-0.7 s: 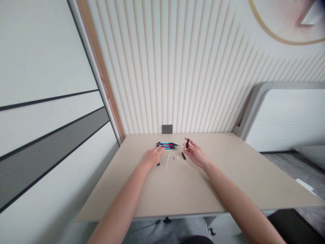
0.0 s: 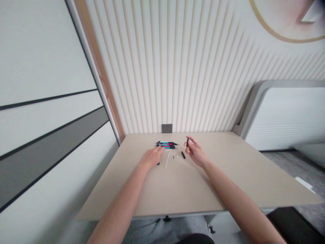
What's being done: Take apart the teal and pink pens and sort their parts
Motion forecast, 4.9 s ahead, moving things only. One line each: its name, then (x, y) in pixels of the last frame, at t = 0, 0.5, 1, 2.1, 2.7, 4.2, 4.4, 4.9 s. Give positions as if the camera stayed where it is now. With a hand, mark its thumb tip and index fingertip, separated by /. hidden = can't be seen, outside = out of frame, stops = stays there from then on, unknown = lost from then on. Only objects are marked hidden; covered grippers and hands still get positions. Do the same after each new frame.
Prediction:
black pen grip: (187, 142) (187, 142) (185, 157) (181, 153) (180, 154) (185, 152) stops
right hand: (189, 141)/(187, 138) (189, 141)/(188, 139) (185, 145)/(183, 143) (185, 154)/(180, 154) (183, 155)/(180, 155) (185, 152)/(186, 154) stops

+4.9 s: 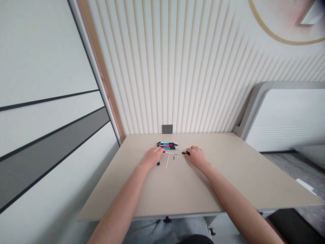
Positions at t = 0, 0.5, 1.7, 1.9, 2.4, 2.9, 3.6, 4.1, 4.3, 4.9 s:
white ink refill: (171, 153) (171, 154) (171, 154) (171, 154) (171, 153) (173, 154) (170, 160) (169, 164) (167, 166) (163, 163)
left hand: (164, 153)/(164, 153) (165, 153)/(164, 154) (164, 153)/(164, 154) (164, 153)/(164, 154) (164, 153)/(164, 154) (166, 155)/(168, 153) (161, 152)/(165, 149) (165, 156)/(167, 153) (164, 154)/(167, 153) (167, 159)/(168, 156)
right hand: (187, 154)/(188, 153) (185, 154)/(186, 154) (187, 154)/(189, 155) (186, 155)/(187, 154) (183, 153)/(183, 150) (177, 156)/(176, 156) (176, 158)/(176, 158) (174, 159)/(173, 161) (172, 159)/(171, 160) (173, 157)/(170, 156)

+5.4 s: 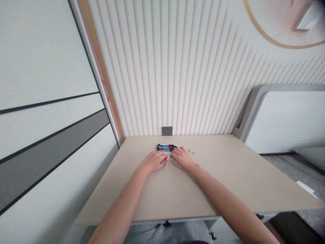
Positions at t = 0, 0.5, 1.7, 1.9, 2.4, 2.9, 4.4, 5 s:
pink pen barrel: (165, 159) (165, 158) (163, 158) (161, 155) (158, 147) (168, 153) (169, 151) (161, 158)
left hand: (167, 161)/(165, 161) (165, 158)/(164, 159) (167, 165)/(164, 161) (165, 159)/(163, 158) (160, 146)/(163, 147) (172, 153)/(176, 149) (159, 150)/(160, 150) (160, 155)/(161, 157)
right hand: (172, 157)/(172, 158) (178, 155)/(178, 156) (175, 160)/(174, 158) (169, 168)/(168, 163) (169, 166)/(167, 159) (172, 160)/(171, 159) (178, 153)/(175, 151) (162, 166)/(162, 165)

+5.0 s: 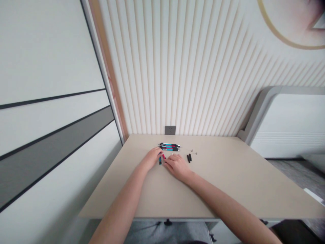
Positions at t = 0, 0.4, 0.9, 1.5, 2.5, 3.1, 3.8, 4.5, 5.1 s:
left hand: (162, 154)/(163, 156) (163, 154)/(164, 156) (166, 155)/(167, 157) (174, 158)/(175, 158) (174, 172)/(174, 166) (175, 171)/(174, 166) (174, 170)/(173, 167) (174, 172)/(172, 167) (163, 150)/(163, 154)
right hand: (165, 165)/(165, 163) (165, 165)/(165, 164) (167, 166)/(164, 164) (176, 157)/(175, 157) (183, 158)/(184, 161) (179, 159)/(179, 158) (178, 159)/(177, 158) (177, 160)/(175, 161) (181, 152)/(180, 153)

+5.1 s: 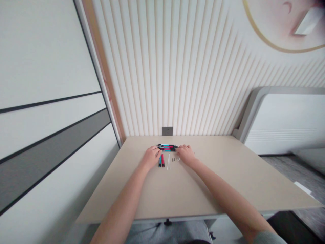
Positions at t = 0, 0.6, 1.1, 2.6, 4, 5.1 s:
silver pen tip: hidden hidden (183, 152) (183, 150) (182, 151) (198, 146)
left hand: (161, 151)/(161, 155) (158, 151)/(159, 145) (164, 154)/(165, 153) (162, 151)/(163, 154) stops
right hand: (179, 152)/(178, 154) (177, 147)/(177, 148) (184, 151)/(182, 153) (184, 149)/(182, 150) (183, 152)/(181, 152) (200, 147)/(197, 146)

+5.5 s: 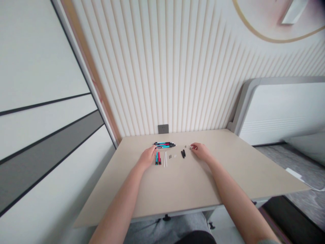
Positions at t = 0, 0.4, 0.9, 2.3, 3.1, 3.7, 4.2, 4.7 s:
teal pen: (164, 147) (165, 148) (166, 150) (167, 150) (166, 152) (162, 145) (165, 149) (169, 155)
black pen grip with white refill: (171, 146) (173, 146) (174, 149) (174, 150) (177, 152) (180, 156) (176, 165) (176, 165)
left hand: (157, 149)/(157, 151) (157, 150)/(158, 152) (158, 150)/(159, 153) (159, 151)/(160, 154) (159, 152)/(160, 154) (155, 147)/(156, 148) (159, 150)/(159, 153) (164, 156)/(162, 157)
right hand: (194, 150)/(191, 146) (190, 149)/(188, 146) (187, 145)/(185, 143) (176, 152)/(175, 150) (175, 154)/(174, 151) (178, 157)/(177, 158) (174, 159)/(173, 161) (173, 158)/(170, 157)

